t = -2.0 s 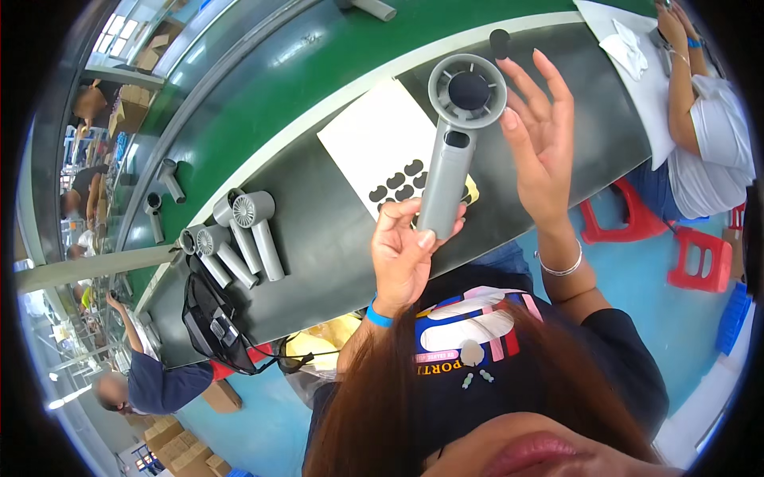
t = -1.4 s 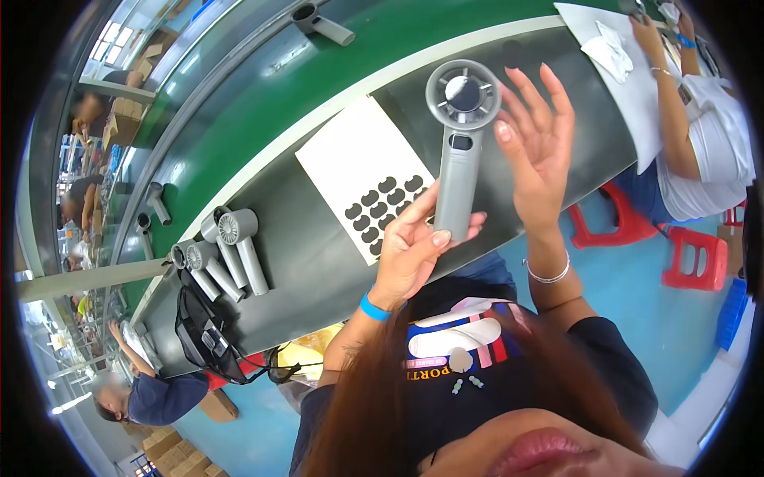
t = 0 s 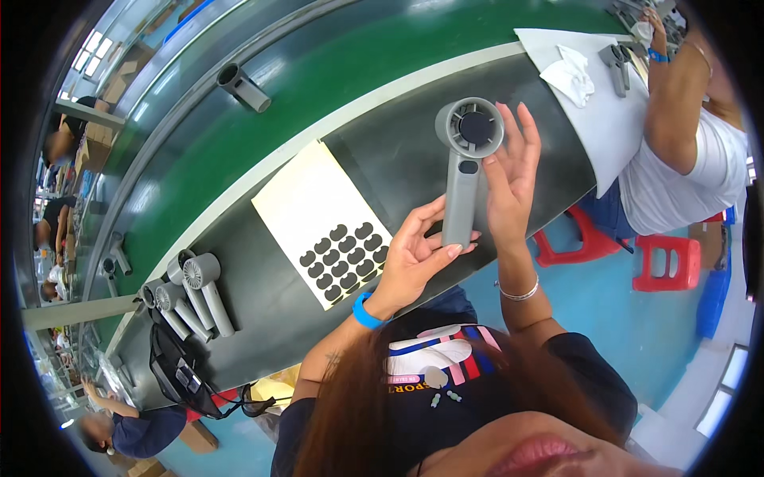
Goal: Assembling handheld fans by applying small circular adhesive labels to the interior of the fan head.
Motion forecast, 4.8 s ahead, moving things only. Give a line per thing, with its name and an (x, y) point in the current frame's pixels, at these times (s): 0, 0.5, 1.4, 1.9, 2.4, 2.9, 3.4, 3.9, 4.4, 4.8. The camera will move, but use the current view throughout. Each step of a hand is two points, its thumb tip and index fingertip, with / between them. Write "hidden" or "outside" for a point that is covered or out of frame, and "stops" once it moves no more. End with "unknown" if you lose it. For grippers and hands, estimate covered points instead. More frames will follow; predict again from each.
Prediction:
gray handheld fan: (466, 167) (459, 167) (527, 97) (528, 107) stops
gray handheld fan: (242, 87) (242, 87) (187, 130) (186, 361) (191, 368) (169, 363) (196, 329) (196, 332) (193, 334) (190, 337)
black round adhesive label: hidden hidden hidden (371, 228) (346, 262) (323, 260) (310, 269) stops
left hand: (457, 246)/(451, 195) (452, 246)/(444, 199) (204, 117)/(190, 121) (297, 254)/(273, 235) (309, 264)/(284, 242) (305, 274)/(281, 250) (319, 285)/(298, 248) (315, 283)/(302, 249) stops
right hand: (487, 151)/(521, 106) (458, 140)/(497, 101) (534, 106)/(546, 87) (394, 225)/(387, 217) (368, 252)/(362, 248) (340, 260)/(331, 239) (327, 264)/(320, 234) stops

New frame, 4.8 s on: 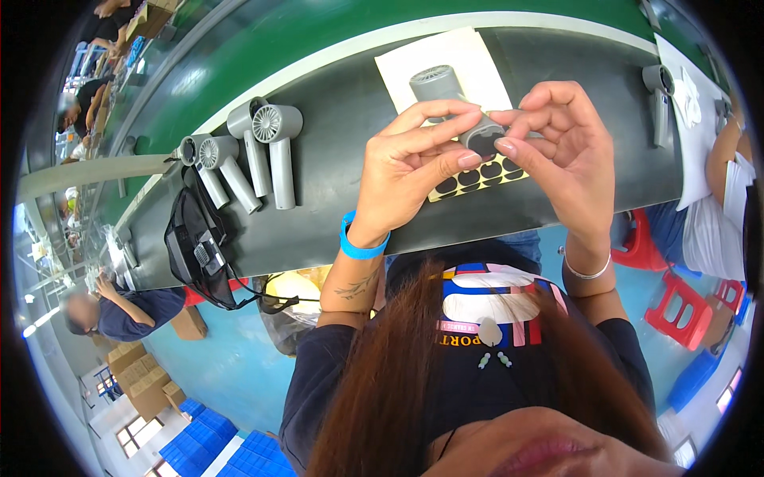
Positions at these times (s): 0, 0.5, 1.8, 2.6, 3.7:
gray handheld fan: (452, 103) (457, 102) (429, 103) (406, 107) outside
black round adhesive label: (482, 143) (486, 142) (416, 138) (448, 146) hidden
left hand: (469, 157)/(477, 116) (477, 159)/(482, 117) (434, 134)/(439, 118) (467, 152)/(465, 136) (401, 112)/(402, 90)
right hand: (506, 144)/(523, 102) (511, 142)/(525, 102) (450, 114)/(432, 102) (454, 105)/(421, 97) outside

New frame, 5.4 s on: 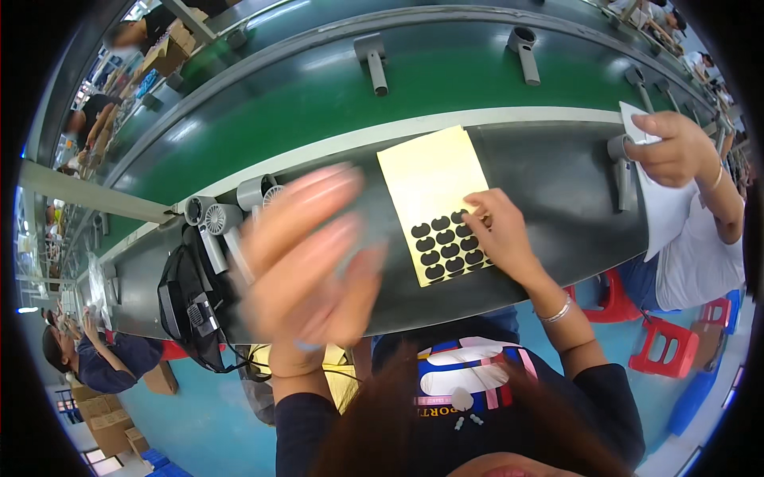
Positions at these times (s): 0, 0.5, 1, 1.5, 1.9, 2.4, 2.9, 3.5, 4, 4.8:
gray handheld fan: (525, 54) (525, 54) (525, 54) (525, 54) (525, 54) (525, 54) (436, 50) (450, 91) (444, 104) (488, 89)
gray handheld fan: hidden hidden hidden hidden hidden hidden (133, 310) (135, 305) (114, 336) (507, 127)
black round adhesive label: (481, 221) (473, 217) (496, 159) (513, 109) (522, 77) hidden hidden hidden hidden hidden
left hand: (379, 249)/(345, 215) (458, 256)/(442, 202) (460, 245)/(443, 194) (112, 326)/(110, 294) (134, 356)/(141, 343) (131, 352)/(145, 335) (154, 315)/(144, 329) (155, 313)/(154, 318) (141, 320)/(140, 301) (506, 203)/(508, 168)
right hand: (469, 217)/(469, 203) (474, 214)/(478, 208) (516, 178)/(516, 176) (559, 155)/(556, 144) (516, 96)/(522, 82) (469, 68)/(495, 60) (460, 66)/(488, 45) (507, 98)/(522, 81) (498, 108)/(513, 89) (467, 134)/(486, 105)

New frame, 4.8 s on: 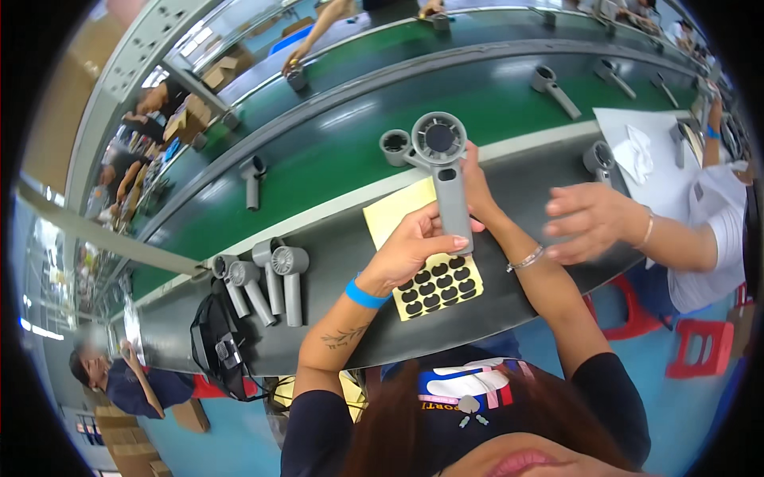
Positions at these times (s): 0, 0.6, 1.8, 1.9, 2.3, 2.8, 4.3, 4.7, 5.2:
gray handheld fan: (406, 151) (422, 157) (315, 264) (299, 272) (286, 278) (239, 323) (365, 274) stops
gray handheld fan: (446, 174) (628, 98) hidden hidden hidden hidden hidden hidden hidden
black round adhesive label: hidden hidden (486, 224) (481, 209) (362, 200) (333, 229) (389, 274) stops
left hand: (462, 239)/(469, 207) (572, 235)/(572, 178) (397, 252)/(403, 223) (380, 252)/(391, 225) (363, 285)/(337, 261) (360, 292)/(333, 265) (348, 298)/(348, 274) unknown
right hand: (450, 179)/(466, 148) (441, 176)/(465, 142) (434, 286)/(488, 231) (427, 275)/(481, 217) (379, 268)/(351, 255) (360, 264)/(344, 234) (403, 277)/(402, 273) (399, 277)/(399, 271) (405, 276)/(406, 272)

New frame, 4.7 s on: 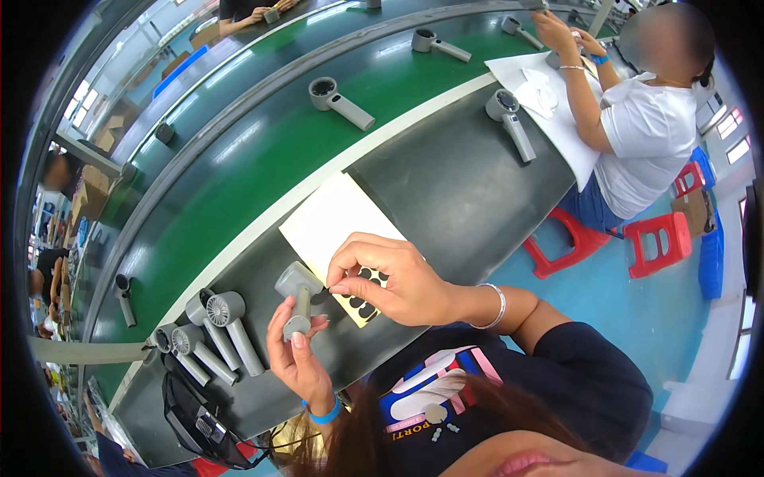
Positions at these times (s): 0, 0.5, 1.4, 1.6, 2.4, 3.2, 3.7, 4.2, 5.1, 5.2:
black round adhesive label: (326, 290) (327, 292) (348, 276) (345, 280) (329, 301) (331, 315) stops
right hand: (339, 288)/(336, 282) (344, 285)/(344, 280) (367, 266)/(365, 263) (361, 272)/(360, 268) (339, 293)/(329, 269) (347, 305)/(343, 278) stops

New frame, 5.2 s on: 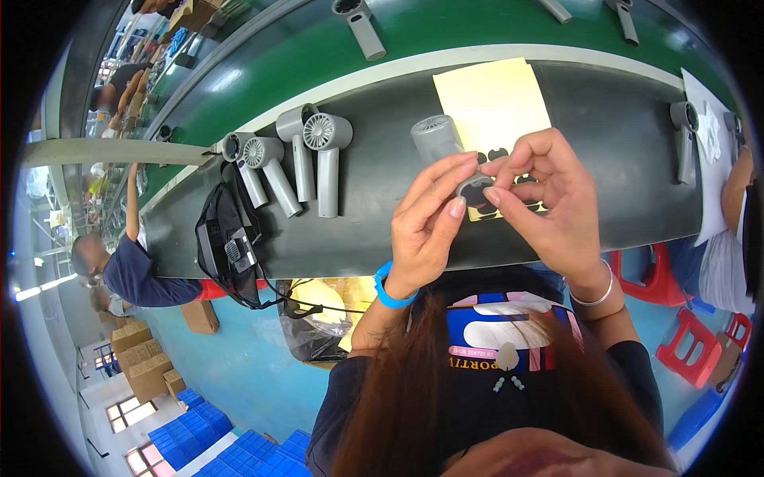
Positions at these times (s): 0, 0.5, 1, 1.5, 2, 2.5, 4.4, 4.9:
gray handheld fan: (451, 156) (453, 159) (455, 157) (433, 162) (429, 152) (418, 154) hidden hidden
gray handheld fan: (359, 26) (359, 26) (359, 26) (359, 26) (359, 26) (359, 26) (293, 24) (238, 45)
black round adhesive label: (475, 194) (481, 199) (483, 197) (431, 205) (459, 203) (452, 195) hidden hidden
left hand: (461, 199)/(472, 164) (469, 202)/(472, 165) (473, 199)/(480, 165) (454, 204)/(442, 184) (471, 206)/(471, 198) (465, 203)/(464, 190) (292, 25)/outside (236, 42)/outside
right hand: (495, 192)/(510, 163) (497, 194)/(510, 162) (503, 190)/(521, 151) (473, 165)/(469, 146) (453, 153)/(431, 142) (446, 154)/(426, 142) (430, 17)/outside (372, 20)/outside

